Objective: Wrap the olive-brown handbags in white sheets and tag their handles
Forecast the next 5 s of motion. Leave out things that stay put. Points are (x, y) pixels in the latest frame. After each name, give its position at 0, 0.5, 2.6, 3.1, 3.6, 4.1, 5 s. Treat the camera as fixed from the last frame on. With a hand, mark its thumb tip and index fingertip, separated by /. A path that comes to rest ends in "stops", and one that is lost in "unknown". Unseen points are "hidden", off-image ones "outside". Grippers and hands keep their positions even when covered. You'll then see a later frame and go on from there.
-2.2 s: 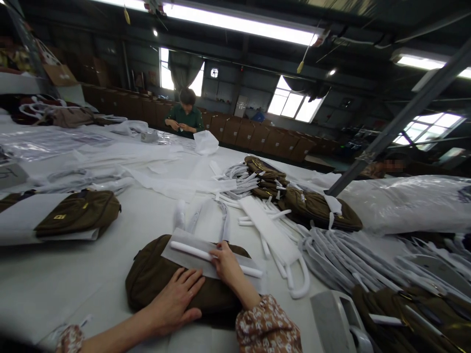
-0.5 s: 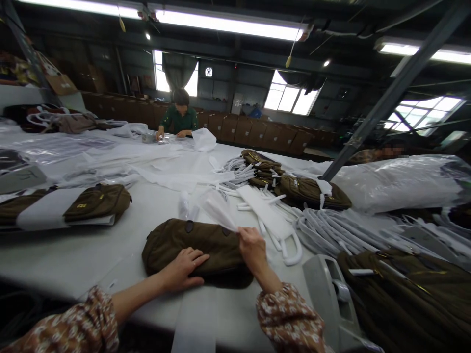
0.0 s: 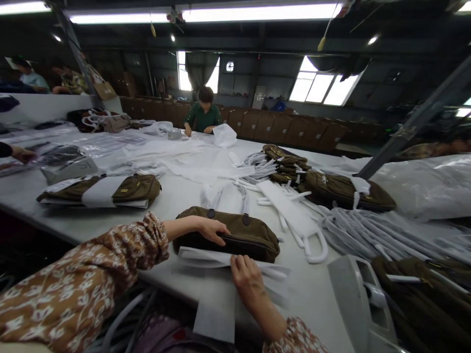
white sheet with foam-wrapped strap: (230, 263) (221, 256) (180, 252) stops
long white wrapping strip: (216, 304) (216, 304) (216, 304) (226, 199) (230, 198) (233, 196) (233, 196)
left hand: (222, 245)/(229, 241) (223, 254)/(233, 243) (221, 262)/(233, 249) (224, 256)/(234, 249) (223, 254)/(236, 250) stops
right hand: (238, 266)/(233, 260) (223, 255)/(222, 257) unknown

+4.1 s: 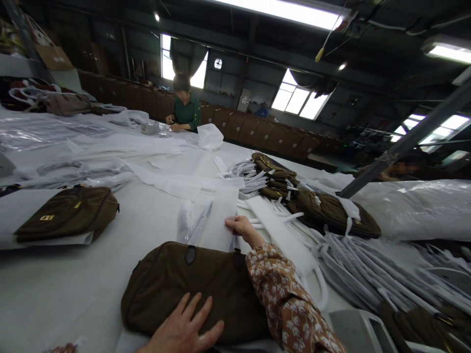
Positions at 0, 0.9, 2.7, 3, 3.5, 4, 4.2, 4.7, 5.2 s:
long white wrapping strip: (219, 224) (220, 224) (210, 307) (210, 288) (209, 288) (209, 285) (209, 287) (207, 280) (208, 283)
right hand: (224, 219)/(226, 223) (221, 225)/(225, 226) outside/(220, 351) outside/(219, 346) (227, 263)/(222, 255) (230, 255)/(223, 247) (229, 261)/(223, 243) outside/(216, 301) (212, 345)/(210, 315)

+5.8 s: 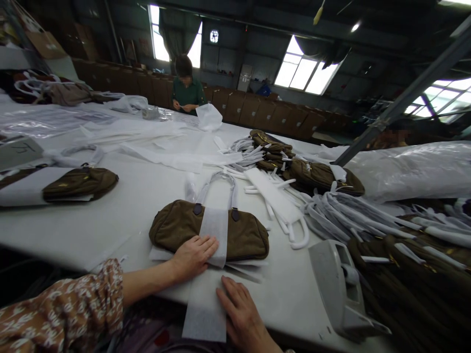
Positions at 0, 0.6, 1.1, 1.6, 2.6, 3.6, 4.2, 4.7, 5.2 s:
long white wrapping strip: (214, 230) (214, 229) (216, 227) (217, 231) (216, 227) (214, 234) (224, 185) (224, 183) (220, 180)
left hand: (206, 262)/(219, 244) (210, 260)/(220, 244) (205, 267)/(216, 246) (206, 236)/(204, 224) (208, 246)/(208, 223) (204, 264)/(202, 239) (206, 259)/(218, 246) unknown
right hand: (235, 319)/(217, 295) (227, 278)/(214, 277) (225, 246)/(220, 245) (226, 236)/(229, 226) (214, 254)/(215, 237) (227, 274)/(219, 253) (234, 165)/(233, 170) (229, 153)/(230, 156) (229, 160)/(229, 166)

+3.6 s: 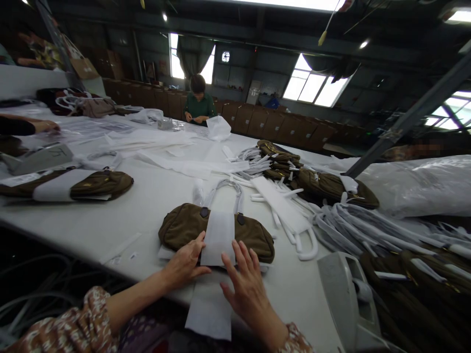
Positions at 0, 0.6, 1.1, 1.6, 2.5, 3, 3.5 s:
long white wrapping strip: (219, 237) (230, 191) (230, 190) (226, 186) (223, 232) (220, 231) (220, 235)
left hand: (208, 267)/(207, 242) (210, 263)/(222, 250) unknown
right hand: (230, 277)/(223, 254) (240, 172)/(239, 177) (235, 161)/(236, 164) (236, 168)/(235, 173) (227, 293)/(216, 271) (220, 228)/(218, 218) (218, 270)/(219, 241)

